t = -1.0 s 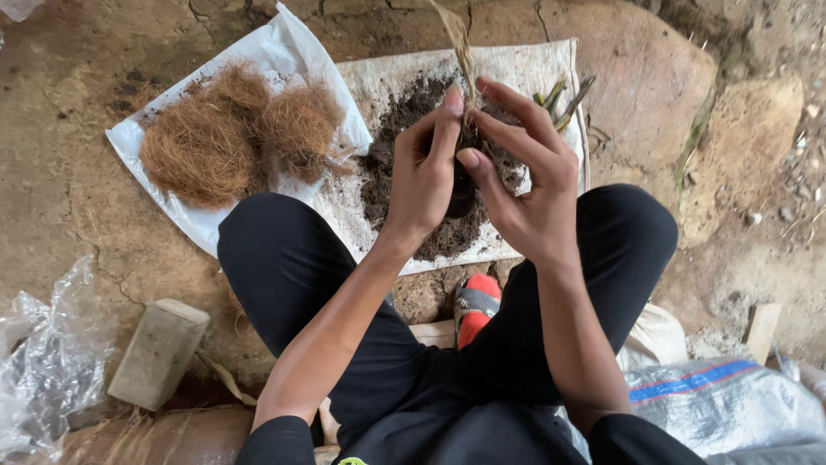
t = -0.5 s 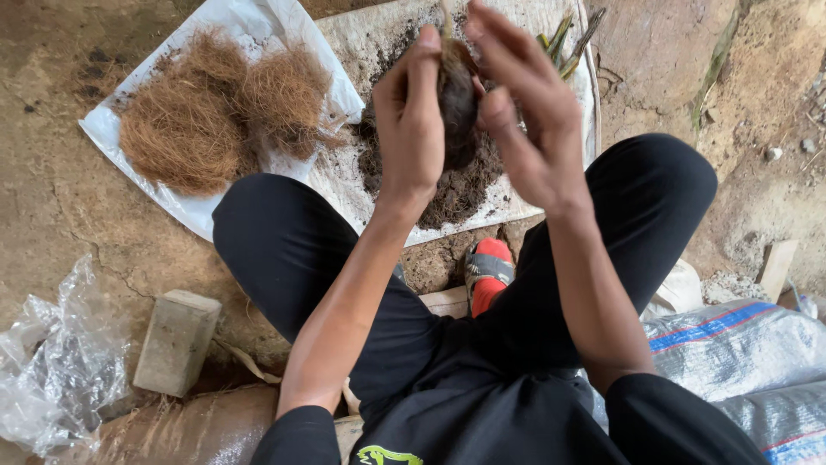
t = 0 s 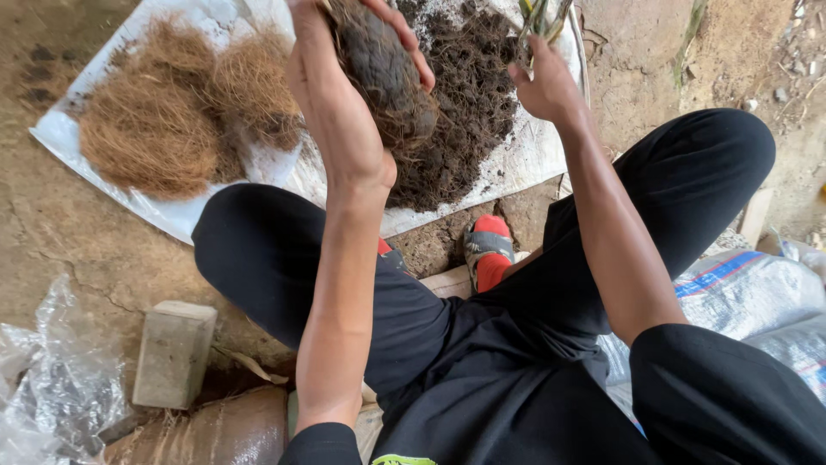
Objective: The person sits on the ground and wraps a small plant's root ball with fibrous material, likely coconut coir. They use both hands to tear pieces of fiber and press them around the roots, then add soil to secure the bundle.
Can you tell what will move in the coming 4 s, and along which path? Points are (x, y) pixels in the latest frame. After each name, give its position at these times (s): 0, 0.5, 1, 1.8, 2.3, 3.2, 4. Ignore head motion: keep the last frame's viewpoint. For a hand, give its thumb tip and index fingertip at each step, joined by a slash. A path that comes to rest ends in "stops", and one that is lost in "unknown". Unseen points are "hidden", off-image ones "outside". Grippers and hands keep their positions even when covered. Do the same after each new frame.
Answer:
small plant with dark root ball and dry leaf: (385, 78) (385, 62) (358, 69) (404, 29) (427, 52) (387, 25) (418, 61)
clump of dark soil: hidden (507, 120) (510, 124) (552, 2) (532, 35) outside outside
left hand: (297, 14)/(388, 30) outside outside (470, 10)/outside (499, 51)/outside (460, 18)/outside (480, 62)/(449, 23)
right hand: (503, 58)/(520, 14) (502, 125)/(511, 93) (495, 120)/(502, 121) (585, 14)/outside (534, 66)/(531, 19) (605, 2)/outside outside

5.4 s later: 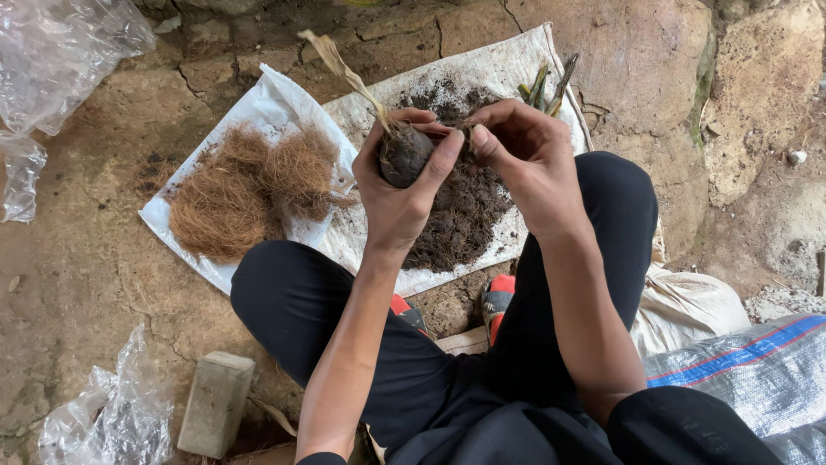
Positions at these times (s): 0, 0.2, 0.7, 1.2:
clump of dark soil: (469, 139) (460, 141) (452, 136) (453, 136)
left hand: (453, 142)/(435, 118) (444, 136)/(423, 120) (433, 132)/(414, 112) (459, 151)/(438, 127)

